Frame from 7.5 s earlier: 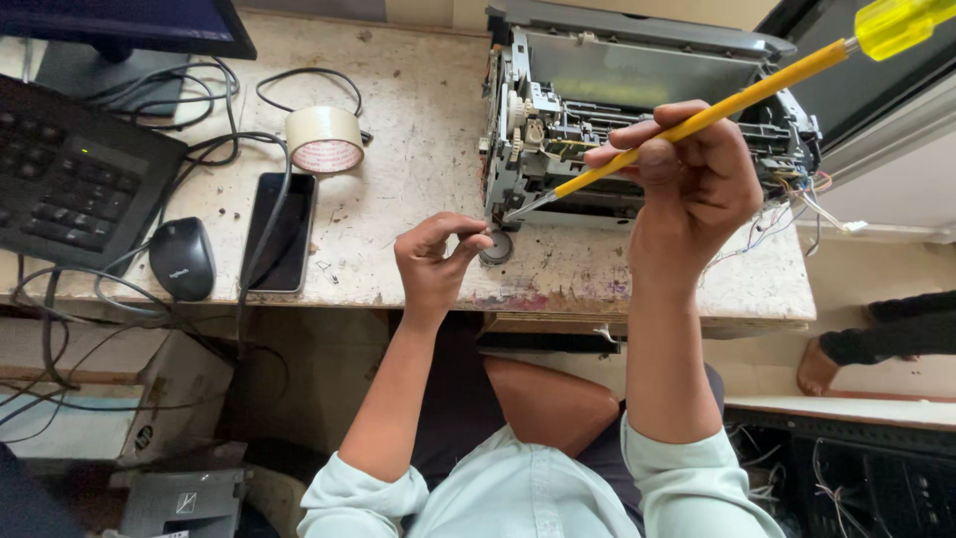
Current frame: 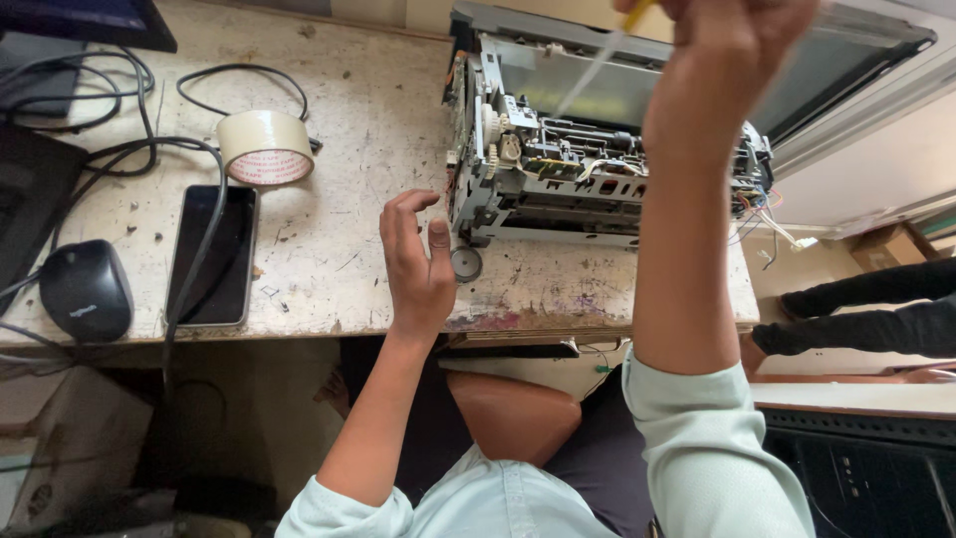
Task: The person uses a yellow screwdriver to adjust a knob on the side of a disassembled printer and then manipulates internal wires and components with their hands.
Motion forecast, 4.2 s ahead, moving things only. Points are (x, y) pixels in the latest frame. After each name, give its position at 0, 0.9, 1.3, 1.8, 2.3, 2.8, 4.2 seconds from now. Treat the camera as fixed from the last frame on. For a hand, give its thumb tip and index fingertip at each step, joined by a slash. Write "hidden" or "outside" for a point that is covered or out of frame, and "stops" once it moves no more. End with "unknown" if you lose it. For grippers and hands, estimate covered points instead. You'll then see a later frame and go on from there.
yellow screwdriver: (633, 18) (644, 276) (636, 283) (633, 283) (627, 272) (626, 268) (641, 271)
left hand: (439, 217)/(436, 201) (419, 232)/(436, 221) (421, 231)/(442, 224) (428, 235)/(448, 231) (446, 259)/(451, 232) (455, 283)/(458, 235) (470, 277)/(450, 237)
right hand: outside (619, 272)/(609, 265) (588, 275)/(580, 269) (585, 275)/(576, 269) (577, 263)/(569, 262) (574, 259)/(567, 259) (608, 256)/(594, 269)

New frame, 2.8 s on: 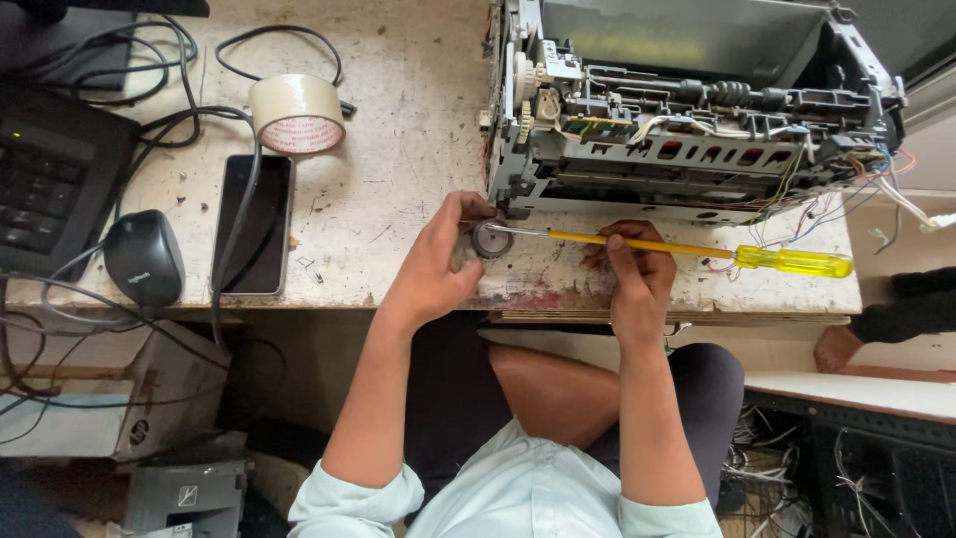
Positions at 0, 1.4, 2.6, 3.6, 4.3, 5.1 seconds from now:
yellow screwdriver: (675, 248) (694, 251) (676, 256) (684, 260) (692, 255) (695, 255)
right hand: (615, 237)/(607, 237) (655, 234)/(638, 248) (621, 244)/(610, 251) (631, 245)/(621, 250) (650, 240)/(634, 247) (666, 239)/(641, 246)

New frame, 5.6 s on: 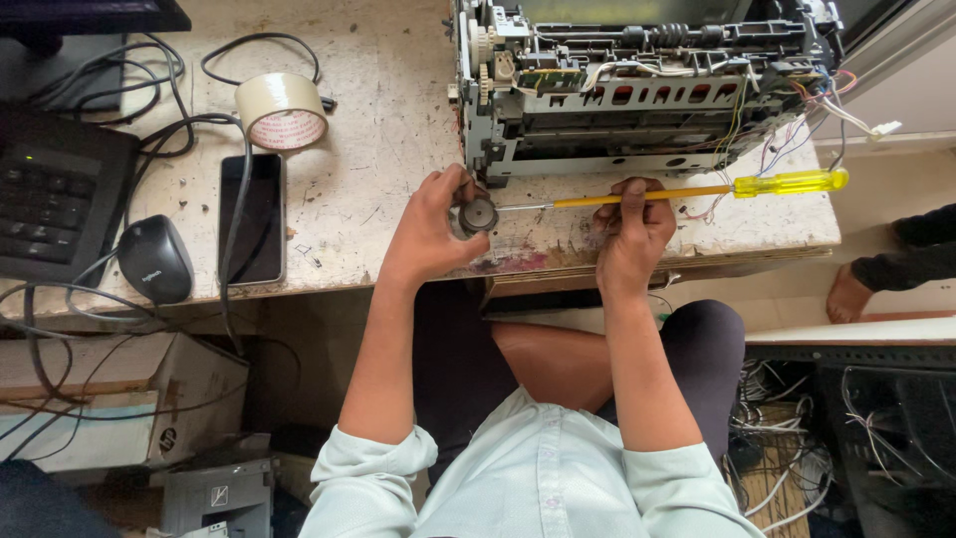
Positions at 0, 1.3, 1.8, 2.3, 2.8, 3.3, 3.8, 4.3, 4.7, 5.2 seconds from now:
yellow screwdriver: (675, 193) (704, 208) (818, 241) (866, 184) (845, 180) (860, 182) outside stops
small round metal motor: (476, 215) (475, 216) (428, 208) (421, 214) (412, 222) stops
disassembled printer: (639, 72) (639, 72) (639, 72) (639, 72) (652, 61) (647, 67) (670, 93) (681, 97) stops
white cable with connector: (859, 123) (859, 123) (859, 123) (859, 123) (859, 123) (859, 123) (859, 123) (859, 123) (859, 123) (758, 221)
bundle of thin colored wires: (750, 146) (750, 146) (750, 146) (750, 146) (750, 146) (750, 146) (750, 146) (723, 189) (723, 205) (709, 199)
left hand: (481, 235)/(463, 199) (478, 233)/(458, 198) (431, 211)/(411, 191) (381, 184)/(368, 157) (744, 50)/(695, 40) (711, 44)/(665, 39) (714, 174)/(716, 119) (740, 187)/(754, 168) (744, 196)/(759, 186) (743, 147)/(720, 176)
right hand: (640, 184)/(622, 194) (649, 191)/(625, 203) (705, 217)/(671, 232) (805, 205)/(820, 197) (780, 179)/(790, 173) (778, 175)/(787, 167) (808, 181)/(822, 163) (792, 202)/(792, 191) (801, 255)/(778, 247) (767, 257)/(813, 236)

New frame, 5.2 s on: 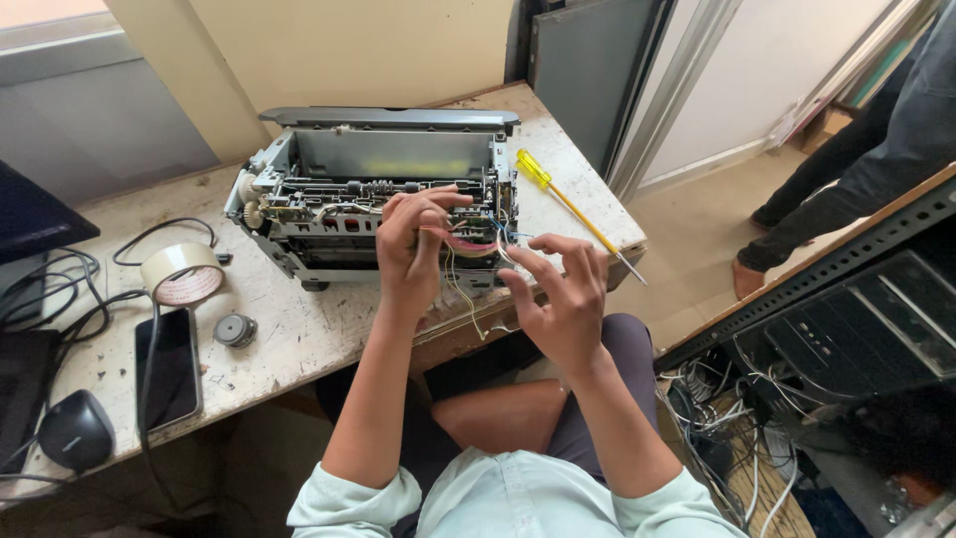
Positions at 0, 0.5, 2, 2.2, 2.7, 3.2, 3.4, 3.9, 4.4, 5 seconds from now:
white cable with connector: (506, 253) (510, 250) (507, 256) (507, 256) (512, 256) (509, 265) (500, 268) (454, 259) (444, 246) (444, 248)
bundle of thin colored wires: (463, 248) (449, 251) (450, 252) (449, 251) (450, 254) (438, 255) (431, 254) (420, 256) (391, 243) (397, 240)
left hand: (434, 213)/(450, 232) (447, 274)/(436, 278) (485, 281)/(480, 268) (499, 277)/(488, 266) (514, 276)/(495, 251) (478, 273)/(481, 266) (488, 272)/(477, 250) (466, 254)/(468, 240) (452, 237)/(438, 206) (453, 235)/(452, 203)
right hand: (508, 276)/(519, 253) (518, 266)/(528, 257) (512, 249)/(522, 228) (512, 253)/(517, 227) (522, 270)/(532, 246) (516, 286)/(524, 267) (507, 285)/(510, 268) (515, 272)/(515, 258) (495, 255)/(523, 227) (515, 234)/(520, 237)

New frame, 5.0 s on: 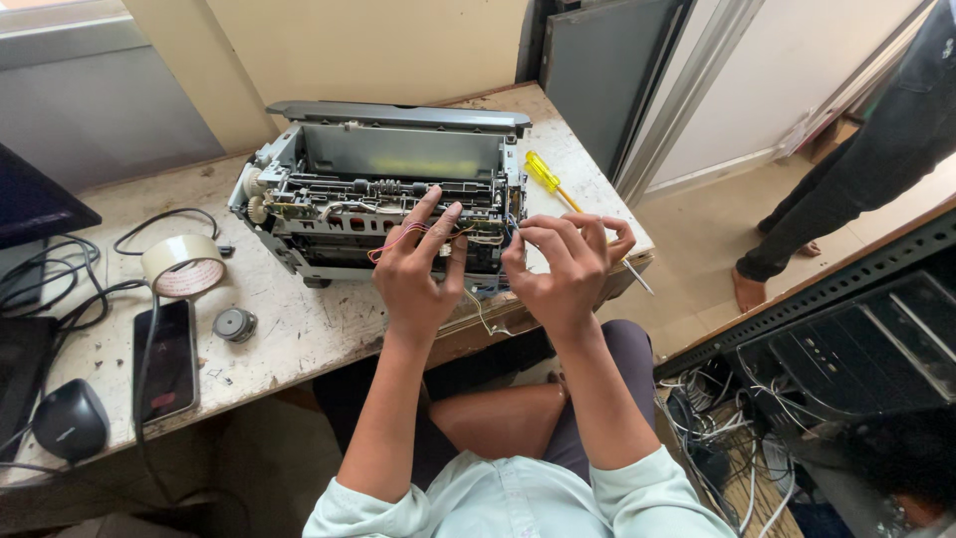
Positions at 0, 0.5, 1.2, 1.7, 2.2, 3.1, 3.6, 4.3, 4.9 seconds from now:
white cable with connector: (448, 248) (446, 249) (446, 251) (479, 269) (479, 269) (541, 220) (548, 252) (552, 234) (539, 238)
bundle of thin colored wires: (400, 239) (398, 240) (397, 245) (428, 288) (441, 270) (445, 263) (434, 270) (431, 266) (427, 255)
left hand: (457, 236)/(457, 203) (457, 237)/(457, 204) (457, 239)/(456, 205) (471, 280)/(459, 254) (489, 291)/(482, 283) (486, 273)/(466, 230) (515, 243)/(485, 203) (511, 233)/(482, 210) (509, 228)/(482, 208)
right hand: (521, 236)/(526, 239) (512, 275)/(508, 253) (507, 267)/(514, 255) (499, 311)/(496, 295) (512, 314)/(519, 303) (507, 224)/(517, 218) (533, 263)/(533, 255) (604, 216)/(572, 208) (570, 216)/(556, 228)

